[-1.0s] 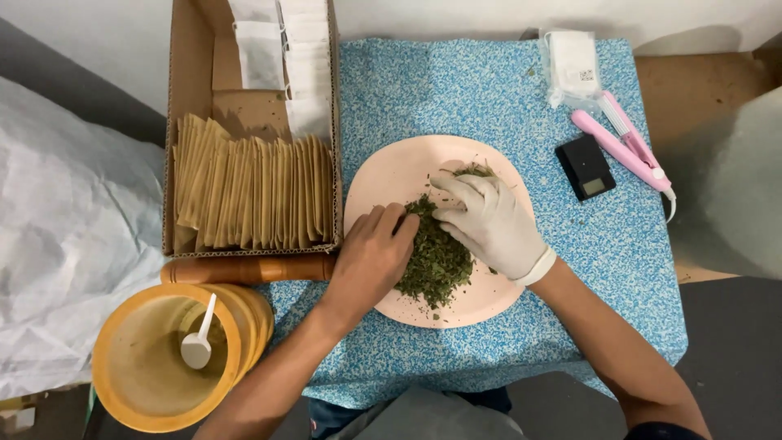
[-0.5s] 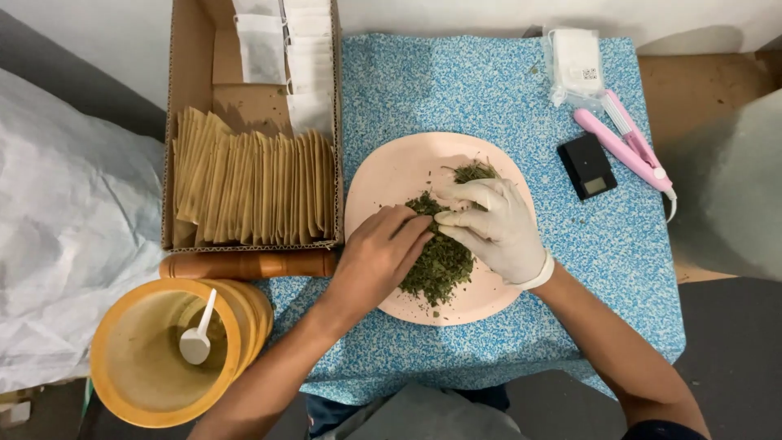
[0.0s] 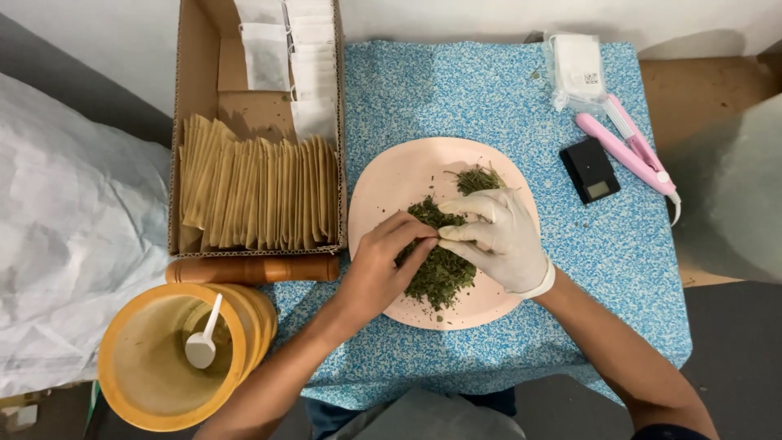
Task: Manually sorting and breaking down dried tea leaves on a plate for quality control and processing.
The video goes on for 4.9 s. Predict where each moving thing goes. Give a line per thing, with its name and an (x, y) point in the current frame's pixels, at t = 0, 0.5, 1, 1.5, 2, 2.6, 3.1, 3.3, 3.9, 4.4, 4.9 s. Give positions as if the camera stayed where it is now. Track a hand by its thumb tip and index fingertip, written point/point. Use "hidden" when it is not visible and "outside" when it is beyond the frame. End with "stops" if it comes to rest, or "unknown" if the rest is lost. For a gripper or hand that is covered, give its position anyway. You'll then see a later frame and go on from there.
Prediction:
small dried tea leaf stem: (437, 236) (436, 235) (438, 235) (456, 212) (489, 176) hidden hidden hidden hidden hidden hidden
left hand: (432, 237)/(440, 236) (430, 236)/(434, 242) (431, 240)/(433, 248) (430, 241)/(432, 252) (417, 232)/(413, 245) (409, 220)/(403, 229) (416, 230)/(410, 231) (419, 231)/(417, 221) (419, 234)/(420, 222) (435, 242)/(438, 233) (438, 244)/(448, 236)
right hand: (438, 240)/(439, 233) (440, 238)/(438, 232) (444, 233)/(440, 235) (464, 215)/(457, 215) (492, 178)/(495, 180) (502, 181)/(503, 176) (454, 217)/(448, 211) (449, 223)/(447, 220) (445, 230)/(447, 228) (441, 235)/(440, 229) (436, 243)/(444, 238)

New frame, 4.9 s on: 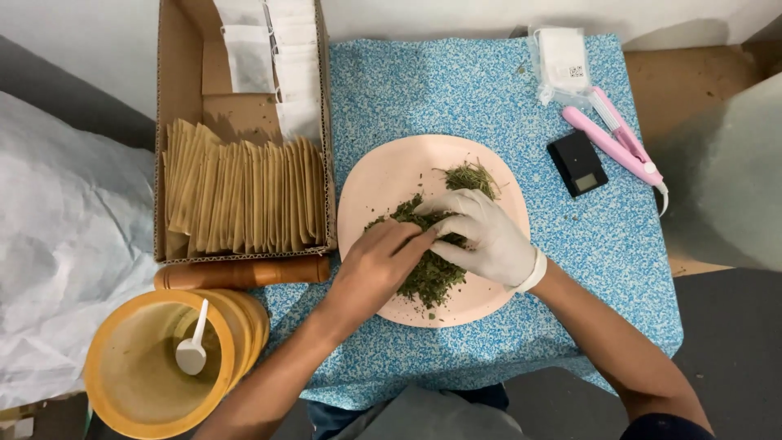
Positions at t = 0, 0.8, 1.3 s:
small dried tea leaf stem: (434, 233) (433, 226) (443, 208)
left hand: (426, 242)/(435, 235) (409, 238)/(407, 251) (405, 229)/(414, 214)
right hand: (425, 241)/(433, 236) (437, 227)/(432, 220) (447, 217)/(436, 205)

